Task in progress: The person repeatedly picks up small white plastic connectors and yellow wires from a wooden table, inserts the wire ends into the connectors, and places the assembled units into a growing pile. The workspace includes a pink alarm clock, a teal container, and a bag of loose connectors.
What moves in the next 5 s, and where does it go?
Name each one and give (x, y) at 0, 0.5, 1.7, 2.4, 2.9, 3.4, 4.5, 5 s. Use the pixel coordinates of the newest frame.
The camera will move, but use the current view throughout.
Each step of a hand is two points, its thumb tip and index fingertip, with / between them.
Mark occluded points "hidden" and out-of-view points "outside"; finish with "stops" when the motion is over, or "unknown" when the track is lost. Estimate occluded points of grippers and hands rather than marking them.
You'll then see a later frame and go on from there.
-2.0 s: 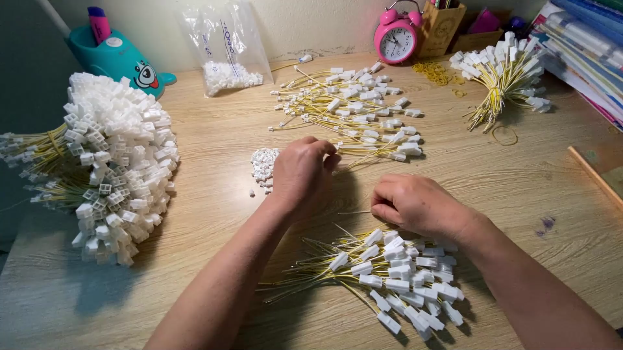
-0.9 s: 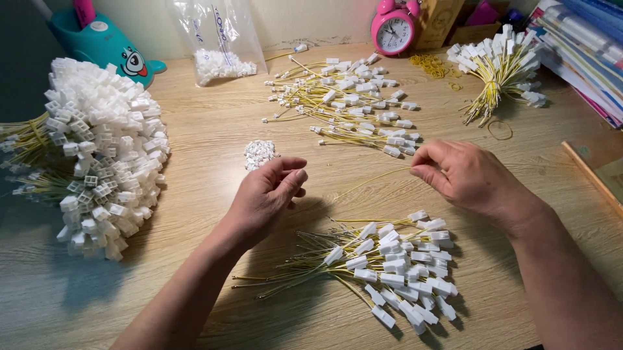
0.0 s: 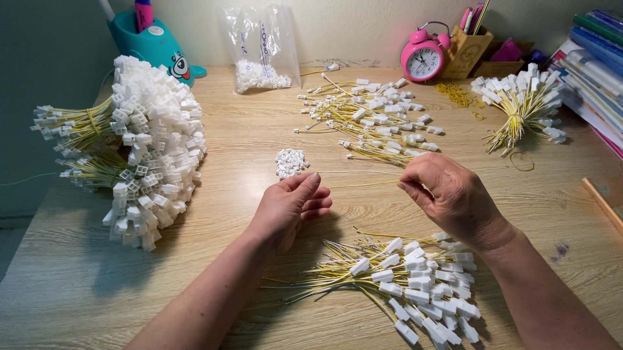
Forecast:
yellow and white wire pair with white plug: (372, 179) (369, 180) (341, 182) (356, 165) (352, 150) stops
left hand: (317, 173)/(319, 179) (313, 168)/(322, 178) (293, 146)/(293, 141) (320, 146)/(320, 146) (325, 154)/(331, 157) stops
right hand: (400, 181)/(400, 184) (397, 183)/(397, 185) (339, 180)/(338, 185) (356, 167)/(352, 166) (350, 147)/(352, 151) (350, 151)/(352, 155) (352, 148)/(354, 155) (353, 147)/(358, 156)

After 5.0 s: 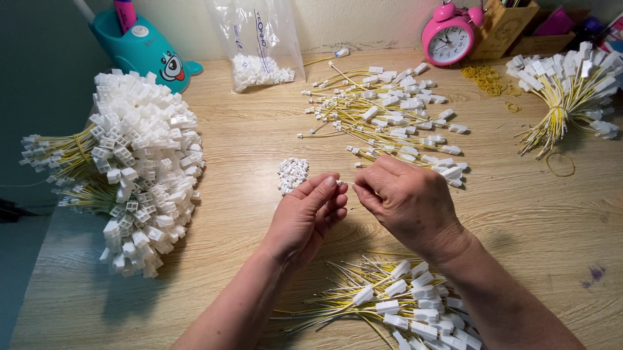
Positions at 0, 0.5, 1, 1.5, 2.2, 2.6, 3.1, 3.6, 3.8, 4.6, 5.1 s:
right hand: (358, 179)/(363, 189) (353, 183)/(363, 191) (359, 177)/(359, 181) (356, 180)/(361, 187) (356, 182)/(366, 189) (355, 185)/(365, 192) (354, 186)/(361, 191) (354, 197)/(358, 199) (355, 196)/(364, 196) (358, 181)/(368, 190) (357, 186)/(368, 192)

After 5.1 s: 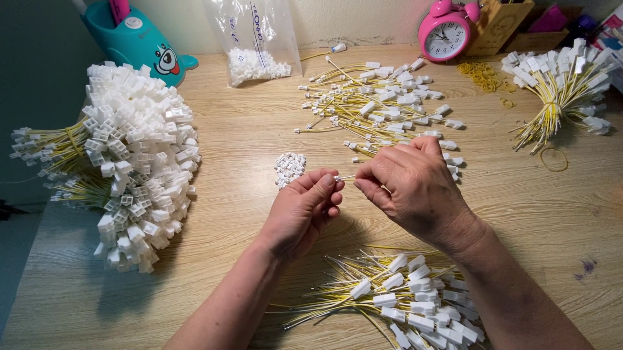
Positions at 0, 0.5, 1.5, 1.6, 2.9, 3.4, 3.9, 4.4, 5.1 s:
yellow and white wire pair with white plug: (355, 178) (355, 181) (357, 181) (357, 181) (359, 181) (360, 183) (359, 183) (360, 183) (363, 189)
small white connector: (338, 178) (340, 182) (341, 182) (341, 182) (343, 183) (345, 185) (342, 184) (343, 185) (347, 190)
left hand: (333, 178)/(337, 175) (334, 182)/(339, 178) (336, 182)/(340, 178) (336, 182)/(340, 178) (339, 185)/(334, 175) (340, 188)/(335, 175) (338, 187)/(334, 175) (339, 188)/(335, 175) (342, 191)/(337, 177)

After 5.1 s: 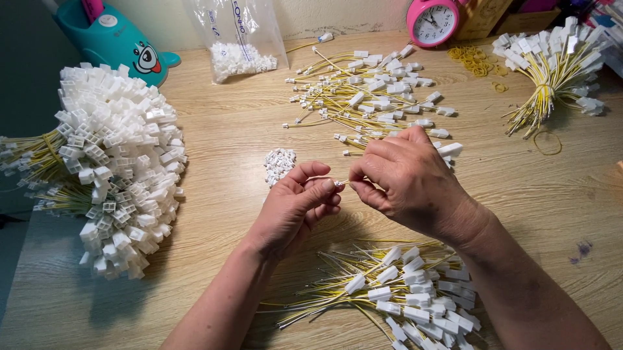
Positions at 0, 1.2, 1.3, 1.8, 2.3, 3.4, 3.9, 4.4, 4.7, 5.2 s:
yellow and white wire pair with white plug: (354, 182) (398, 143) (383, 150) (382, 156) stops
small white connector: (339, 184) (348, 152) stops
yellow and white wire pair with white plug: hidden (408, 242) (408, 242) (412, 242) (415, 246) (369, 195) (345, 211) (328, 198) (335, 187) (344, 183)
small white connector: hidden (265, 202) (265, 202) (265, 202) (265, 202) (265, 202) (265, 202) (262, 201) (261, 200) (295, 197)
left hand: (331, 186)/(326, 172) (334, 181)/(330, 163) (339, 190)/(335, 167) (380, 236)/(383, 223) (379, 256)/(385, 236) (318, 185)/(322, 187) (334, 207)/(335, 205) (300, 199)/(290, 180) (255, 203)/(262, 192) (300, 198)/(300, 192)
right hand: (355, 174)/(359, 181) (366, 153)/(369, 151) (376, 145)/(374, 137) (443, 242)/(443, 235) (445, 244)/(451, 241) (416, 202)/(408, 197) (347, 213)/(341, 210) (329, 200)/(330, 206) (338, 190)/(339, 196) (344, 187)/(347, 193)

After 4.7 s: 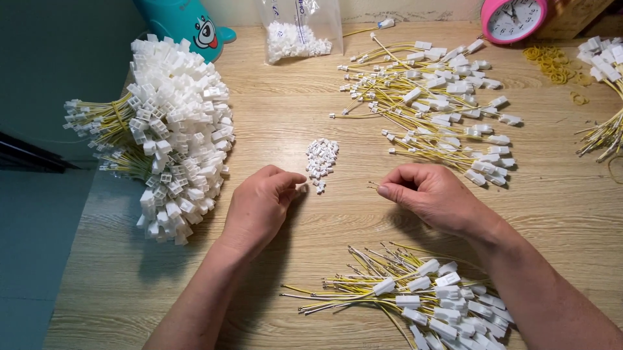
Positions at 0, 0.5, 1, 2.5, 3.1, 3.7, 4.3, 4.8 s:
yellow and white wire pair with white plug: (380, 187) (393, 186) (393, 195) (390, 206) (394, 199) (390, 197) stops
small white connector: (301, 187) (335, 189) (374, 191) (379, 204) (379, 197) stops
left hand: (296, 190)/(304, 180) (344, 194)/(345, 187) (369, 186)/(377, 185) (377, 200)/(382, 202) (375, 196)/(378, 189) (372, 193)/(377, 190) (371, 192)/(370, 187) (372, 194)/(372, 185)
right hand: (382, 189)/(382, 196) (391, 189)/(392, 196) (400, 202)/(401, 205) (389, 205)/(408, 212) (394, 201)/(405, 211) (390, 197)/(386, 194) (389, 191)/(398, 199) (390, 190)/(400, 201)

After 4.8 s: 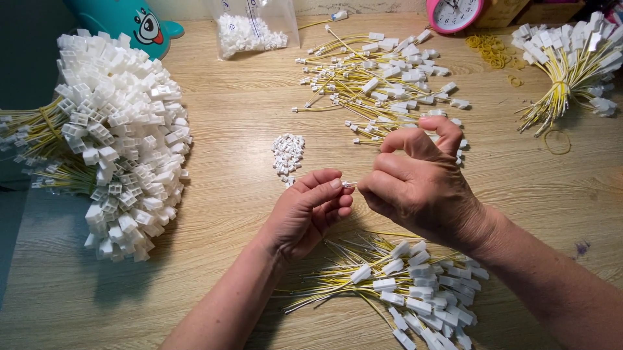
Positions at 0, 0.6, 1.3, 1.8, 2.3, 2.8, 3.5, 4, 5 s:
yellow and white wire pair with white plug: (357, 185) (358, 187) (359, 191) (361, 193) (362, 194) (361, 191) (362, 194) stops
small white connector: (346, 184) (347, 187) (346, 190) (346, 192) (347, 194) (347, 191) (349, 194) stops
right hand: (357, 179)/(368, 189) (358, 184)/(366, 189) (359, 186)/(368, 192) (365, 182)/(371, 193) (363, 184)/(369, 196) (358, 191)/(368, 189) (360, 191)/(371, 193) (362, 189)/(374, 198) (362, 189)/(379, 197)

